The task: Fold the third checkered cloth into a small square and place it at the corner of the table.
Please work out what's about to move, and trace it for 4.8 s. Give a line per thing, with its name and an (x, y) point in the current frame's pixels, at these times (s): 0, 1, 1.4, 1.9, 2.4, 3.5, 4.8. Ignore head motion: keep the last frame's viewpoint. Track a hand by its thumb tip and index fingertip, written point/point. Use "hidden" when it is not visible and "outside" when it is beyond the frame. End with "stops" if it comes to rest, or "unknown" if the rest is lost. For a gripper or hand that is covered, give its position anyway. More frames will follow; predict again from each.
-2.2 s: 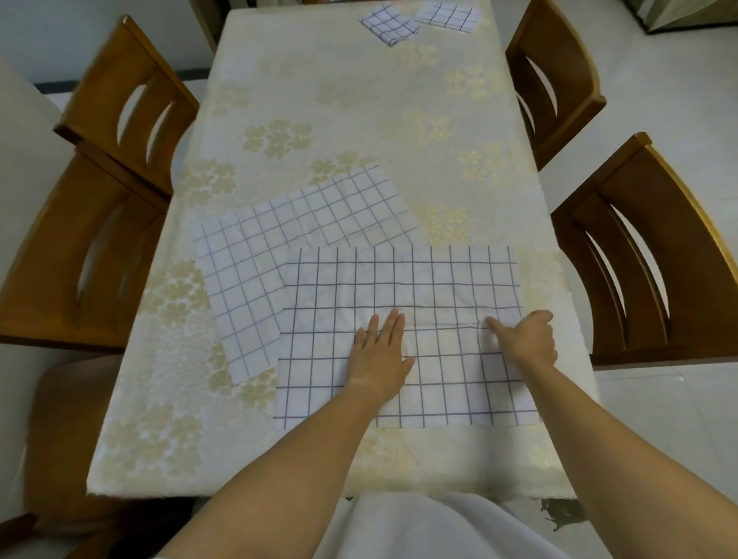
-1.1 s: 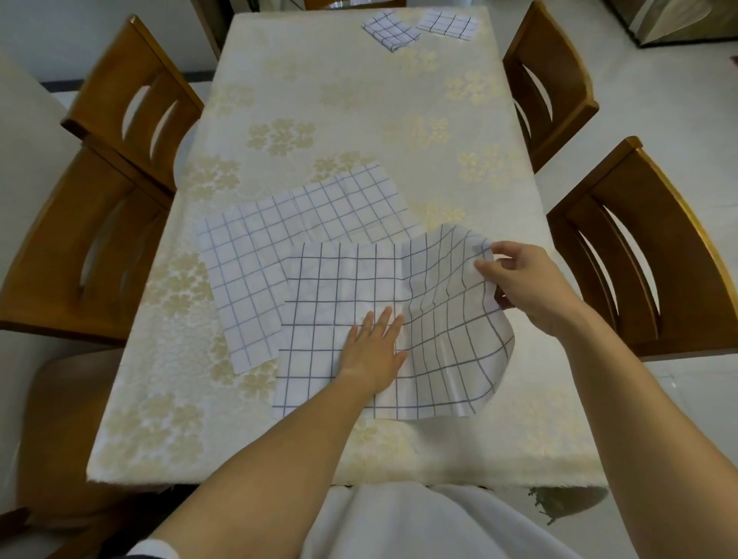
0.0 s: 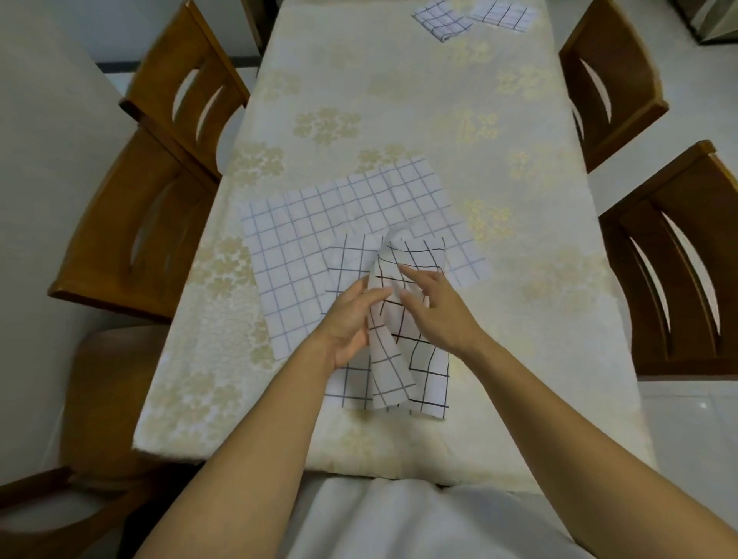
white cloth with black grid: (398, 323) (386, 322) (383, 319) (380, 313) (388, 309) (401, 316) (421, 336)
left hand: (392, 290)/(396, 278) (340, 317)/(335, 297) (453, 374)/(430, 323) (434, 358)/(425, 364) (445, 348)/(432, 350) (408, 318)/(393, 285) (428, 277)/(414, 281)
right hand: (399, 288)/(401, 264) (435, 321)/(442, 338) (432, 322)/(438, 327) (433, 287)/(441, 295) (437, 270)/(441, 271) (428, 321)/(435, 293) (457, 278)/(459, 278)

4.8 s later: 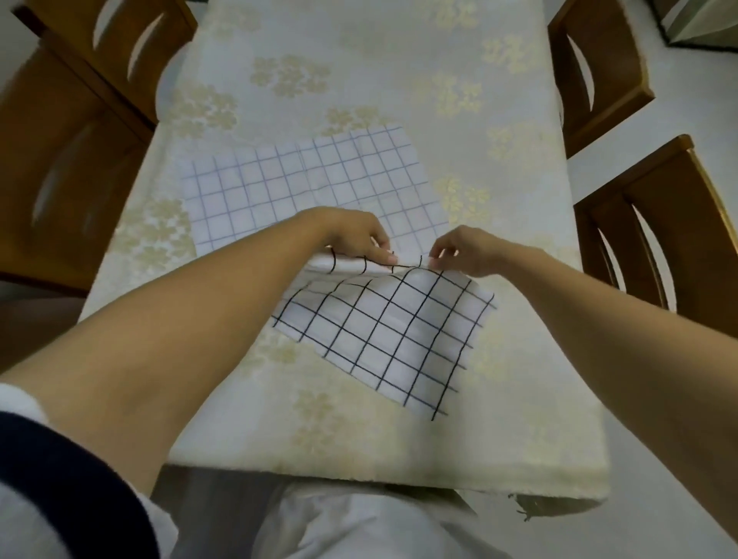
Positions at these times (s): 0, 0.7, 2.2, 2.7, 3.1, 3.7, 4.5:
white cloth with black grid: (386, 325) (346, 298) (352, 293) (349, 294) stops
left hand: (398, 261)/(382, 264) (303, 235)/(301, 238) (332, 254)/(314, 217) (317, 306)/(303, 270) (329, 268)/(322, 228) (351, 269)/(342, 234) (344, 268)/(337, 238)
right hand: (429, 264)/(432, 263) (382, 242)/(396, 237) (386, 255)/(412, 224) (389, 312)/(408, 277) (333, 257)/(344, 228) (403, 254)/(431, 235) (415, 273)/(434, 283)

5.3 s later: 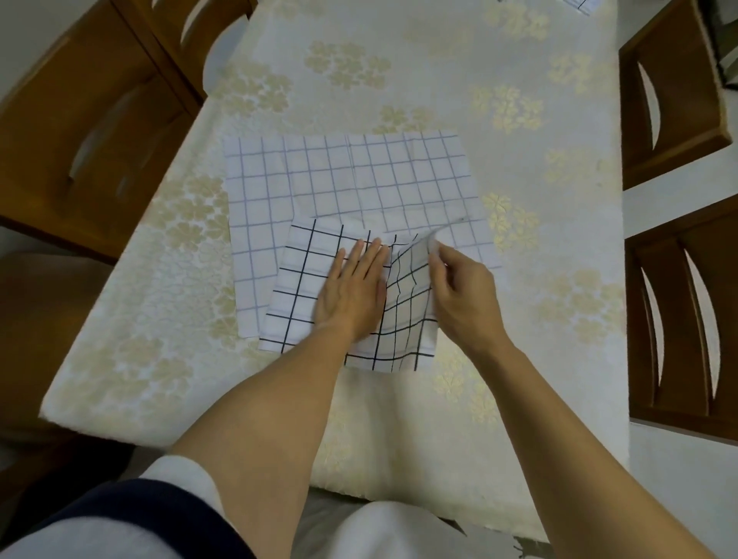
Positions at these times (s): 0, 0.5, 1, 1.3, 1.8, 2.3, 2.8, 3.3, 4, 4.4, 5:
white cloth with black grid: (363, 297) (317, 287) (323, 292) (316, 285) (324, 289) (330, 291) (329, 293) (327, 289) (331, 292) (329, 296) (405, 295)
right hand: (433, 251)/(419, 266) (348, 239)/(359, 211) (307, 254)/(318, 235) (343, 277)/(355, 246) (333, 283)/(359, 253) (357, 279)/(382, 250) (360, 271)/(382, 240) (346, 256)/(368, 226) (340, 277)/(362, 242) (364, 240)/(387, 238) (460, 319)/(466, 328)

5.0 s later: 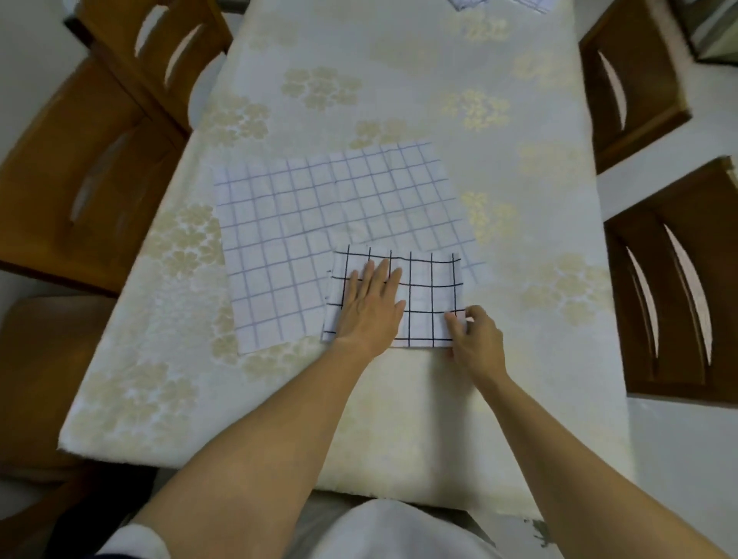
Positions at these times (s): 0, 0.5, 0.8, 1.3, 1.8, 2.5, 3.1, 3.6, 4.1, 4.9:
white cloth with black grid: (395, 297) (405, 299) (400, 300) (403, 305) (406, 307) (405, 305) (405, 304) (389, 303) (376, 303) (362, 299)
left hand: (400, 298)/(392, 264) (397, 287)/(395, 252) (373, 289)/(359, 255) (387, 303)/(371, 266) (399, 294)/(391, 258) (410, 300)/(397, 263) (399, 296)/(396, 262) (395, 297)/(390, 262) (395, 292)/(388, 262) (341, 280)/(341, 267)
right hand: (450, 314)/(458, 322) (409, 278)/(416, 252) (434, 287)/(458, 259) (419, 305)/(444, 271) (420, 301)/(437, 268) (455, 303)/(474, 305) (459, 305)/(473, 315) (429, 288)/(435, 308) (406, 290)/(409, 297) (382, 326)/(389, 291)

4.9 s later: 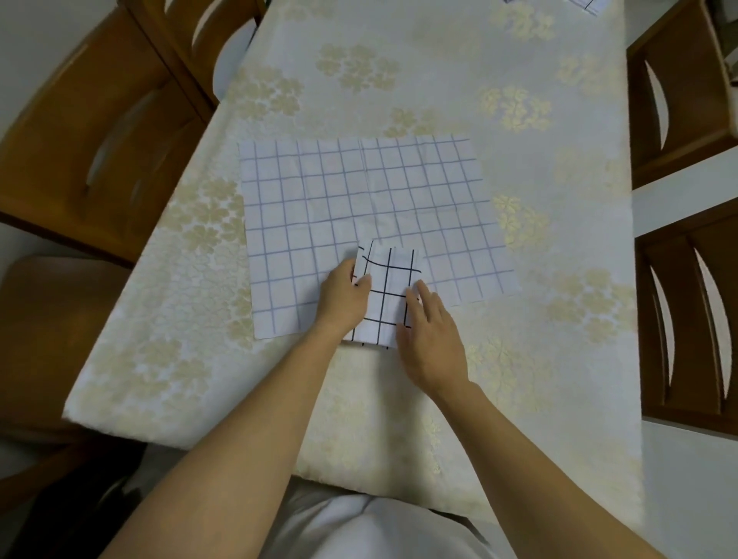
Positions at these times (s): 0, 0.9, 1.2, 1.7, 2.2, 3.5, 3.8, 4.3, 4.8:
white cloth with black grid: (384, 294) (381, 299) (380, 300) (380, 299) (381, 296) (383, 296) (382, 296) (380, 312) (411, 296)
left hand: (364, 273)/(365, 259) (384, 310)/(370, 272) (381, 311)/(367, 274) (384, 296)/(375, 259) (386, 291)/(382, 254) (378, 294)/(368, 257) (381, 297)/(352, 258) (370, 298)/(346, 261) (406, 301)/(390, 262)
right hand: (402, 324)/(412, 289) (401, 322)/(416, 290) (402, 322)/(414, 290) (401, 296)/(411, 266) (391, 296)/(402, 264) (387, 291)/(394, 257) (399, 278)/(418, 245) (418, 272)/(425, 281) (468, 314)/(473, 312)

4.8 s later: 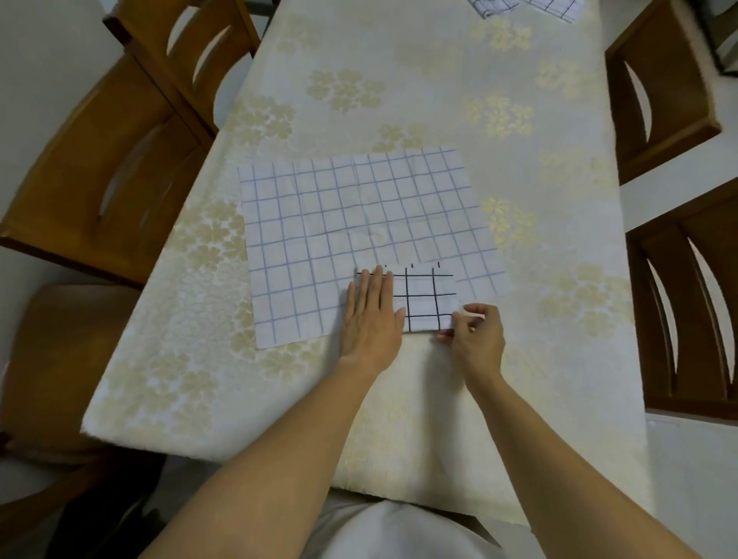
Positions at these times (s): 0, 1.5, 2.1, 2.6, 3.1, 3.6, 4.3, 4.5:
white cloth with black grid: (405, 300) (400, 305) (404, 305) (405, 309) (407, 308) (417, 327) (494, 289) (565, 325)
left hand: (400, 304)/(383, 269) (390, 308)/(370, 272) (399, 298)/(376, 261) (403, 302)/(384, 265) (371, 296)/(341, 270) (392, 311)/(380, 320) (431, 284)/(438, 279) (485, 309)/(497, 307)
right hand: (461, 314)/(466, 312) (423, 304)/(434, 272) (423, 304)/(438, 271) (415, 308)/(427, 274) (446, 311)/(470, 287) (444, 313)/(457, 323) (545, 291)/(558, 282) (634, 373)/(626, 357)

